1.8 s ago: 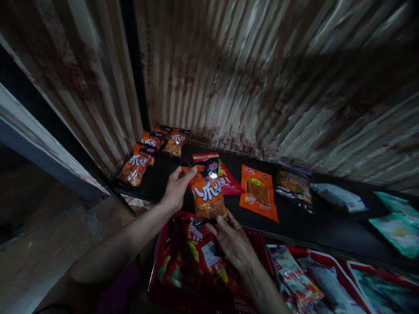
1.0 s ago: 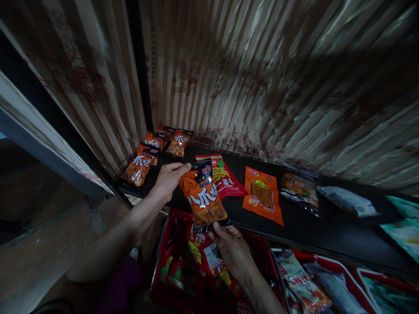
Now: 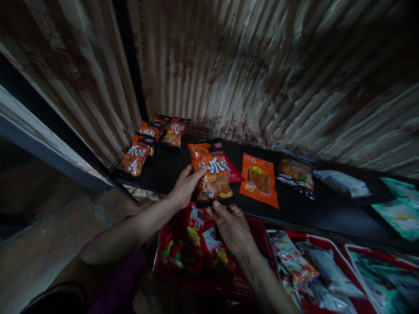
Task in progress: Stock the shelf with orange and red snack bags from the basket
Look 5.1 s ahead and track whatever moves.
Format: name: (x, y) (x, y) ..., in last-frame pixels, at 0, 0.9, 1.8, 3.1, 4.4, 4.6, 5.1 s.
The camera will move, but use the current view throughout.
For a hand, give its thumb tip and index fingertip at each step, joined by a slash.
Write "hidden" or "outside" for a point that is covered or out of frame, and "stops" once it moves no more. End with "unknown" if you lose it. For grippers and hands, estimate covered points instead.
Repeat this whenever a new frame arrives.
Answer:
orange snack bag with black ends: (211, 173) (220, 169) (218, 170) (214, 167) (199, 173) (199, 175) (195, 178)
left hand: (209, 166)/(207, 166) (213, 180)/(210, 166) (211, 179)/(205, 163) (209, 174)/(197, 161) (194, 164)/(198, 164) (193, 162)/(198, 162) (186, 153)/(186, 155)
right hand: (215, 203)/(221, 206) (219, 198)/(223, 196) (224, 197)/(228, 196) (225, 197)/(224, 192) (216, 196)/(218, 195) (212, 198)/(216, 198) (207, 196)/(211, 193)

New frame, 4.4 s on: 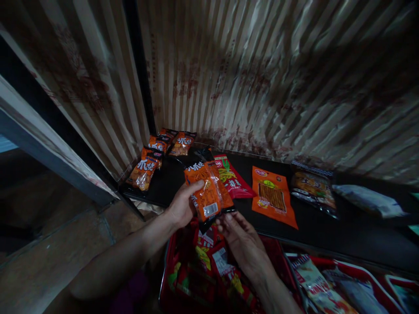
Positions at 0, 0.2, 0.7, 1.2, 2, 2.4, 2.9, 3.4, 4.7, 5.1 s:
orange snack bag with black ends: (208, 189) (208, 192) (204, 196) (202, 194) (203, 198) (204, 198) (213, 194) (210, 189) (214, 188) (213, 188)
left hand: (202, 181)/(207, 180) (202, 179)/(206, 178) (194, 170)/(194, 171) (188, 165)/(186, 163) (190, 171)/(191, 168) (187, 169)/(184, 166) (189, 169)/(194, 169) (196, 173)/(197, 172) (201, 175)/(195, 163) (204, 178)/(192, 160)
right hand: (227, 215)/(228, 214) (223, 217)/(227, 216) (218, 214)/(221, 211) (217, 214)/(220, 210) (223, 216)/(226, 211) (225, 215)/(227, 207) (234, 211)/(240, 215) (233, 217)/(238, 201) (230, 213)/(231, 210) (224, 216)/(230, 218)

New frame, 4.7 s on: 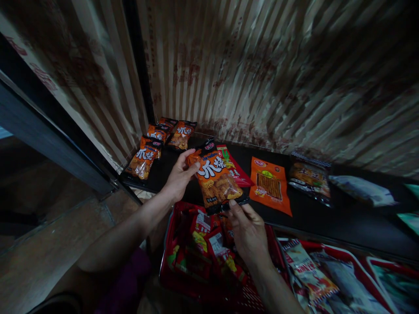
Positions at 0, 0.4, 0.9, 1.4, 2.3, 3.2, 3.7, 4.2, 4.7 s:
orange snack bag with black ends: (215, 176) (213, 176) (210, 177) (219, 172) (192, 155) (178, 145) (179, 144) (181, 145) (184, 138)
left hand: (201, 164)/(195, 151) (204, 166)/(193, 148) (204, 166)/(190, 152) (212, 189)/(203, 165) (186, 167)/(181, 160) (173, 158)/(167, 151) (174, 157)/(168, 150) stops
right hand: (229, 200)/(230, 198) (224, 203)/(229, 205) (219, 204)/(226, 203) (221, 199)/(228, 196) (191, 176)/(199, 172) unknown

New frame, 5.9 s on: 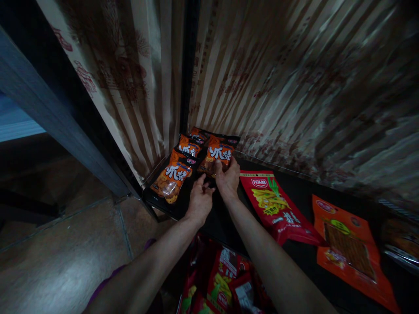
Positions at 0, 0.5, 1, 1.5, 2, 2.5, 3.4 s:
left hand: (210, 189)/(206, 174) (211, 195)/(214, 173) (217, 198)/(218, 176) (216, 196)/(215, 172) (216, 195)/(216, 174) (216, 195)/(215, 174) (213, 199)/(213, 178)
right hand: (218, 161)/(229, 155) (218, 165)/(232, 157) (234, 149)/(237, 145) (231, 146)/(228, 146) (231, 147)/(227, 147) unknown

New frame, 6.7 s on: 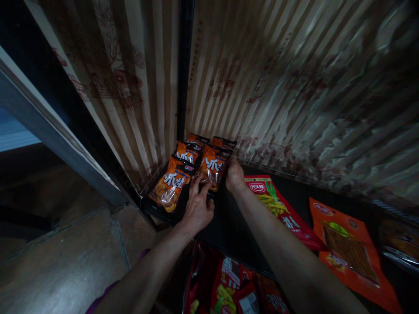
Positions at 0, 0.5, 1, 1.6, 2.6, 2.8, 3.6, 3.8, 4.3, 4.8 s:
orange snack bag with black ends: (272, 297) (272, 297) (272, 297) (272, 297) outside outside (298, 298) (296, 276) (339, 278) (342, 295)
left hand: (208, 201)/(211, 183) (207, 201)/(210, 185) (216, 215)/(221, 201) outside unknown

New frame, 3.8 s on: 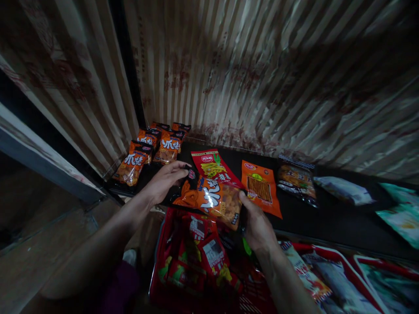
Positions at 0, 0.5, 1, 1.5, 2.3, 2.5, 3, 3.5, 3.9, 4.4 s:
orange snack bag with black ends: (211, 197) (229, 189) (227, 196) (221, 191) (196, 192) (195, 193) (208, 185) (217, 176) (218, 178) (235, 210)
left hand: (190, 173)/(192, 168) (200, 186)/(201, 175) (202, 178)/(202, 175) (202, 169)/(199, 170) (184, 157)/(180, 163) (184, 156)/(179, 164) (190, 160)/(185, 157) (220, 198)/(211, 175) (216, 200)/(214, 177) (220, 229)/(226, 201)
right hand: (239, 191)/(228, 193) (261, 183)/(260, 185) (259, 190)/(254, 189) (246, 201)/(239, 199) (214, 219)/(218, 219) (211, 219)/(215, 219) (222, 214)/(230, 216) (227, 208)/(234, 211) (234, 204)/(234, 194) (259, 193)/(253, 191)

